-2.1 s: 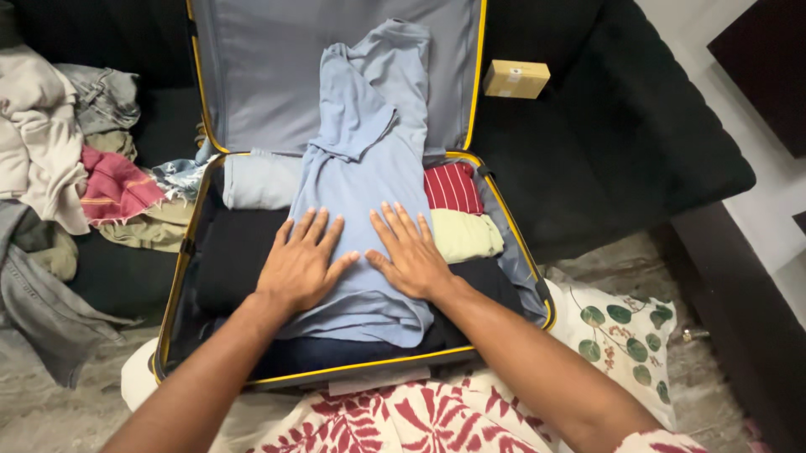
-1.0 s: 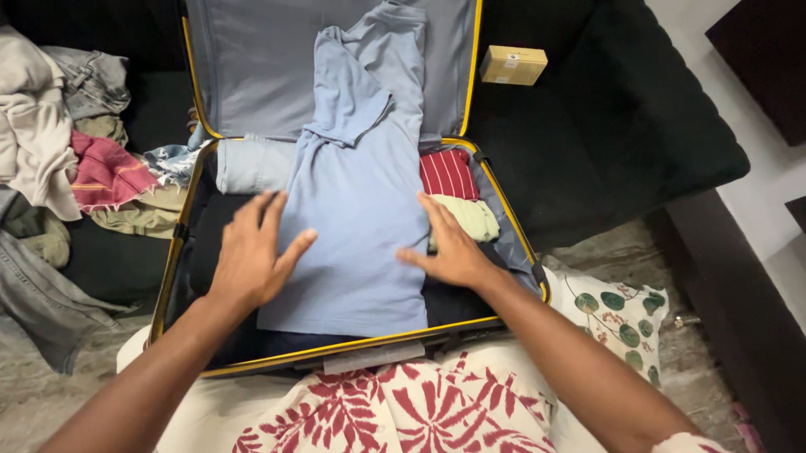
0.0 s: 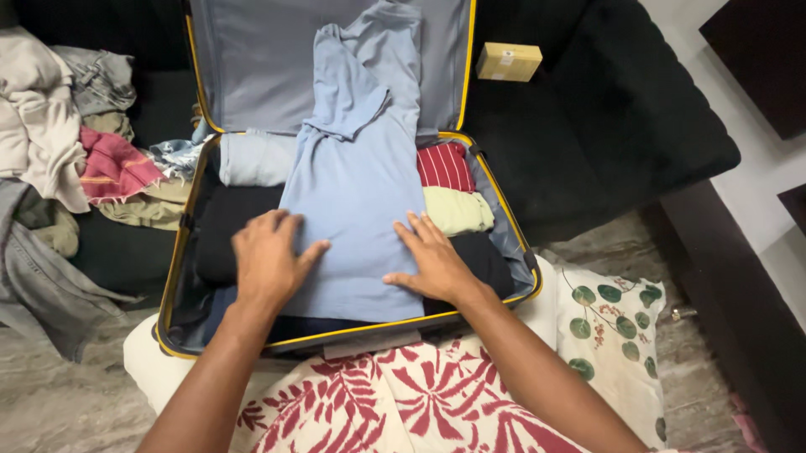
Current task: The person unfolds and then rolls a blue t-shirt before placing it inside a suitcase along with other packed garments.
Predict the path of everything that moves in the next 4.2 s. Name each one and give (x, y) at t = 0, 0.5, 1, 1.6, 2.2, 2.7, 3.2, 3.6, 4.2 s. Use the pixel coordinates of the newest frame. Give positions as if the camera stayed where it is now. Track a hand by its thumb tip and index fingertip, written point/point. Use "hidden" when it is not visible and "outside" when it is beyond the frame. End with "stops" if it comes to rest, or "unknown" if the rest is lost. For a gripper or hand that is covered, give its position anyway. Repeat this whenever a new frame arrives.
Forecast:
light blue t-shirt: (359, 170) (355, 173) (354, 176) (356, 173) (361, 164) (361, 156) (361, 152) stops
left hand: (324, 246)/(296, 220) (291, 278)/(257, 280) (273, 261)/(280, 255) (280, 273)/(287, 270) (281, 256)/(275, 249) (268, 219)/(284, 212) (292, 210)/(282, 213) (305, 206)/(286, 219) (306, 213)/(283, 214)
right hand: (386, 281)/(397, 223) (405, 296)/(421, 274) (387, 301)/(413, 249) (405, 290)/(408, 260) (414, 262)/(407, 244) (436, 242)/(413, 234) (422, 214)/(422, 218) (414, 230)/(420, 227) (408, 229)/(412, 229)

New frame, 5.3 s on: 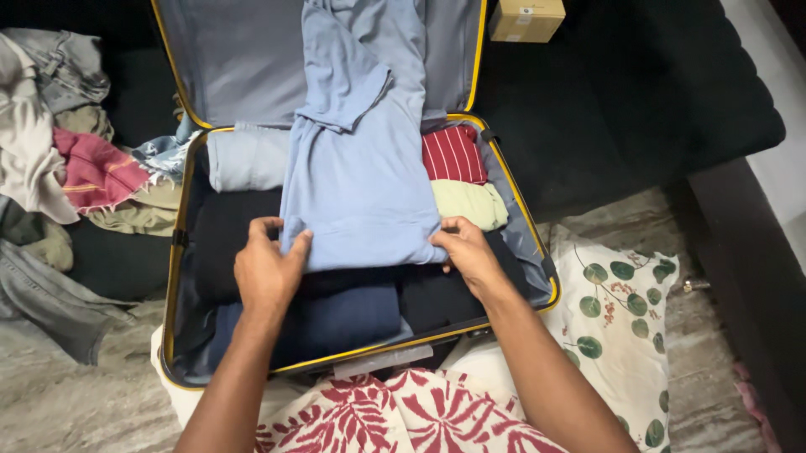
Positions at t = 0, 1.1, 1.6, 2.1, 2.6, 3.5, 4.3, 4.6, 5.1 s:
light blue t-shirt: (361, 148) (363, 130) (363, 132) (372, 169) (381, 177) (373, 170) (374, 169) (373, 169) (371, 177)
left hand: (308, 234)/(276, 224) (301, 245)/(299, 214) (300, 252)/(311, 228) (326, 301)/(335, 280) (346, 287)/(337, 274) (314, 213)/(292, 221) (300, 278)/(278, 273) (348, 257)/(340, 215) (360, 293)/(346, 209)
right hand: (432, 236)/(436, 229) (423, 253)/(409, 213) (429, 259)/(405, 227) (470, 292)/(437, 266) (470, 289)/(451, 264) (449, 232)/(455, 208) (473, 253)/(475, 241) (438, 246)/(454, 217) (424, 276)/(450, 201)

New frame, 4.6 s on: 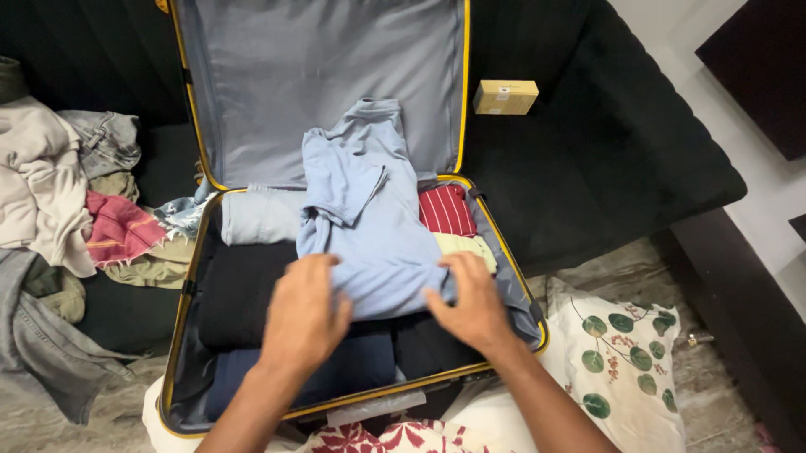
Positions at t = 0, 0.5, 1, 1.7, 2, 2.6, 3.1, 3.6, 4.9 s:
light blue t-shirt: (368, 224) (367, 232) (366, 222) (366, 220) (361, 222) (366, 255) (364, 245) stops
left hand: (345, 303)/(338, 265) (356, 340)/(344, 260) (326, 311)/(325, 273) (310, 303)/(320, 271) (303, 315)/(312, 284) (315, 357)/(317, 337) (314, 280)/(296, 276) (320, 325)/(275, 321) (364, 335)/(354, 254)
right hand: (428, 292)/(442, 265) (418, 324)/(441, 252) (432, 303)/(424, 268) (444, 307)/(428, 260) (449, 295)/(422, 270) (464, 330)/(440, 314) (440, 265)/(436, 250) (442, 298)/(460, 261) (386, 327)/(394, 255)

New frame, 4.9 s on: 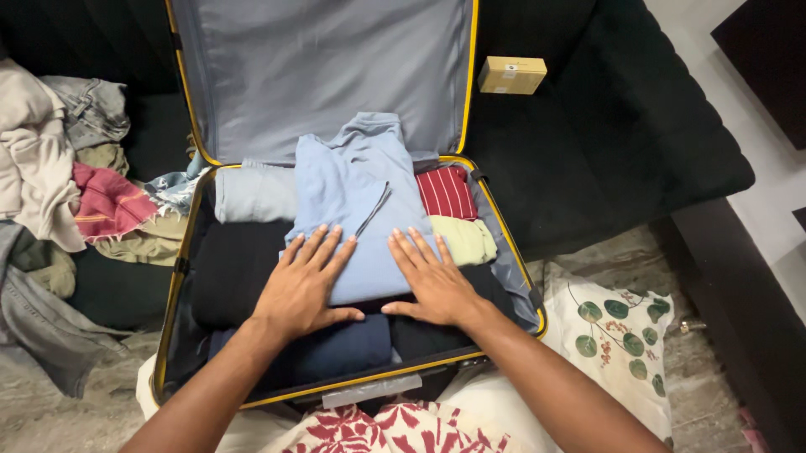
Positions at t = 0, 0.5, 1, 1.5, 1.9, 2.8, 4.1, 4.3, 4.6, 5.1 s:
light blue t-shirt: (359, 226) (363, 228) (356, 223) (361, 236) (369, 247) (366, 240) stops
left hand: (360, 318)/(352, 235) (327, 314)/(316, 247) (326, 301)/(325, 253) (330, 321)/(331, 288) (337, 299)/(326, 292) (301, 271)/(274, 244) (376, 319)/(365, 229) (372, 310)/(366, 228) (361, 303)/(359, 236) (318, 306)/(310, 226)
right hand: (384, 310)/(393, 238) (416, 301)/(444, 231) (419, 286)/(413, 239) (434, 308)/(424, 279) (445, 292)/(442, 278) (442, 262)/(448, 233) (397, 305)/(404, 230) (377, 314)/(380, 231) (404, 301)/(405, 232) (435, 289)/(461, 220)

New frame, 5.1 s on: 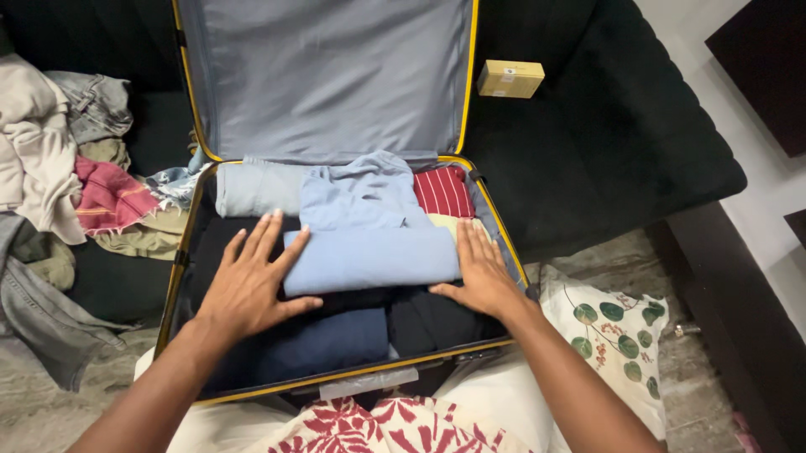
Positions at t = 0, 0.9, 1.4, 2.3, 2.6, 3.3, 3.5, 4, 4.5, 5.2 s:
light blue t-shirt: (368, 237) (379, 266) (379, 250) (372, 249) (372, 252) stops
left hand: (319, 304)/(311, 226) (345, 330)/(343, 290) (342, 292)/(299, 233) (317, 291)/(289, 290) (312, 296)/(290, 301) (317, 260)/(289, 273) (303, 246)/(287, 266) (364, 261)/(349, 231) (359, 285)/(333, 228) (372, 228)/(339, 203)
right hand: (434, 290)/(460, 222) (469, 304)/(445, 284) (436, 284)/(448, 225) (453, 269)/(461, 264) (447, 278)/(457, 274) (442, 249)/(451, 256) (440, 242)/(448, 250) (399, 252)/(415, 232) (395, 282)/(400, 231) (372, 198)/(374, 186)

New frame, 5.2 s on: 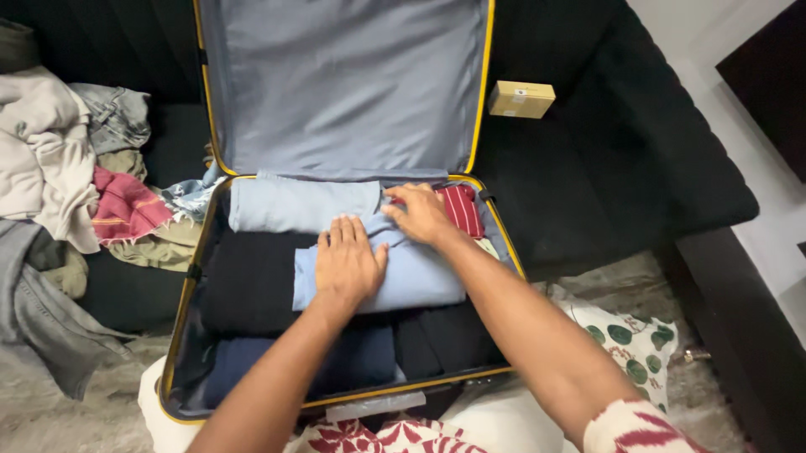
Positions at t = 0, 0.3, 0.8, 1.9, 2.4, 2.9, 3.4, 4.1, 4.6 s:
light blue t-shirt: (379, 269) (384, 269) (383, 264) (382, 269) (382, 280) (380, 278) (380, 282) (387, 284) (397, 292)
left hand: (386, 244)/(354, 217) (386, 251)/(356, 223) (364, 222)/(345, 227) (406, 267)/(362, 224) (383, 285)/(404, 255) (375, 321)/(382, 276) (392, 272)/(375, 235) (379, 287)/(354, 245) (378, 299)/(318, 250)
right hand: (387, 212)/(389, 201) (386, 211)/(394, 204) (418, 212)/(439, 210) (427, 241)/(416, 224) (433, 317)/(416, 273) (425, 324)/(423, 277) (439, 297)/(431, 284) (449, 278)/(465, 258) (441, 305)/(462, 269)

